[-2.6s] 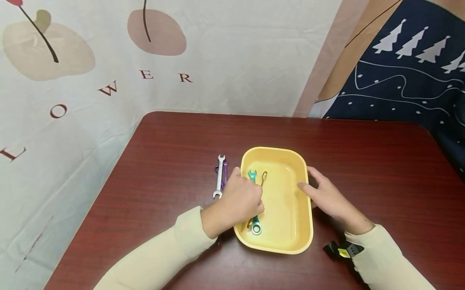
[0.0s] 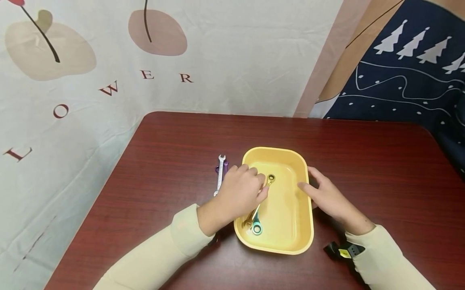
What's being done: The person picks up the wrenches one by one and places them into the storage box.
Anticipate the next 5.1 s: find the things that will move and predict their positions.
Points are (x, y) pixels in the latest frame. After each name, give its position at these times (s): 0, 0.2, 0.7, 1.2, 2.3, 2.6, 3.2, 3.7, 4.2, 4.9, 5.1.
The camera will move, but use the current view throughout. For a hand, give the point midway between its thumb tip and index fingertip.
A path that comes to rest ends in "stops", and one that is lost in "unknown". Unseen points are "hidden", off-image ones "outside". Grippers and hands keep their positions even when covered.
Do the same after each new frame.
left hand: (255, 187) (255, 186) (254, 185) (254, 185) (251, 179) (249, 178) (244, 173) (236, 164) (226, 160) (218, 164) (217, 165)

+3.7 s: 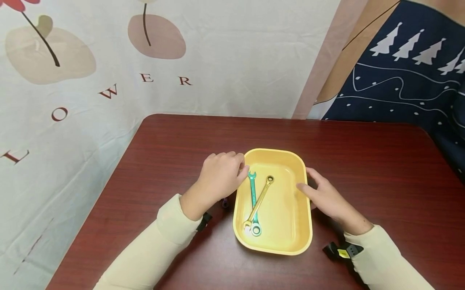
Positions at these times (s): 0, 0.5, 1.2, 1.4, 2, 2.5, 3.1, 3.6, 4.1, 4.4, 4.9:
left hand: (237, 169) (226, 165) (219, 170) (217, 170) (214, 173) (214, 175) (214, 175) (214, 176) (214, 176) (215, 177) (214, 173)

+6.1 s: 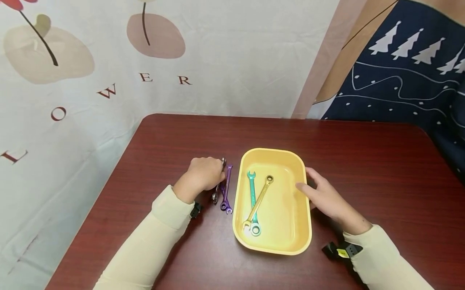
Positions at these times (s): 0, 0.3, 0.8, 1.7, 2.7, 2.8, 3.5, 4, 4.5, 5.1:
silver wrench: (219, 181) (220, 180) (222, 180) (228, 178) (233, 180) (233, 181) (236, 183) (236, 184) (238, 184) (242, 185)
left hand: (214, 177) (214, 176) (216, 176) (221, 175) (224, 177) (225, 177) (227, 178) (227, 181) stops

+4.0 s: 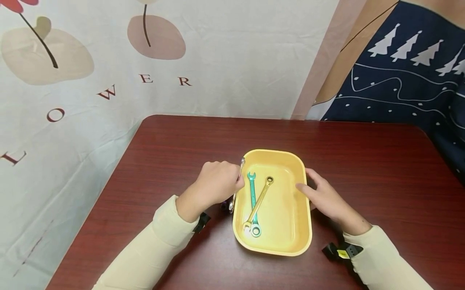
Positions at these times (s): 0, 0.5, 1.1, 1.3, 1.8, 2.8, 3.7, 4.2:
silver wrench: (237, 184) (238, 185) (243, 186) (247, 189) (251, 194) (256, 200) (259, 205) (260, 209)
left hand: (228, 181) (228, 181) (231, 183) (236, 185) (242, 189) (248, 195) (254, 201) (254, 203)

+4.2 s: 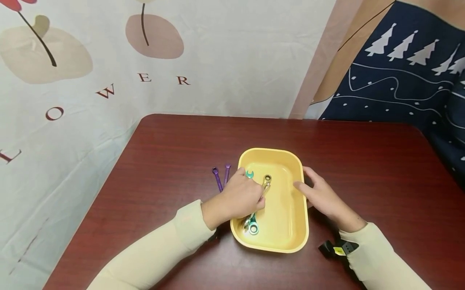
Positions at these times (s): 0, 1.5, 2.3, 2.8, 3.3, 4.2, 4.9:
left hand: (252, 201) (252, 201) (256, 196) (252, 189) (248, 185) (228, 167) (219, 166)

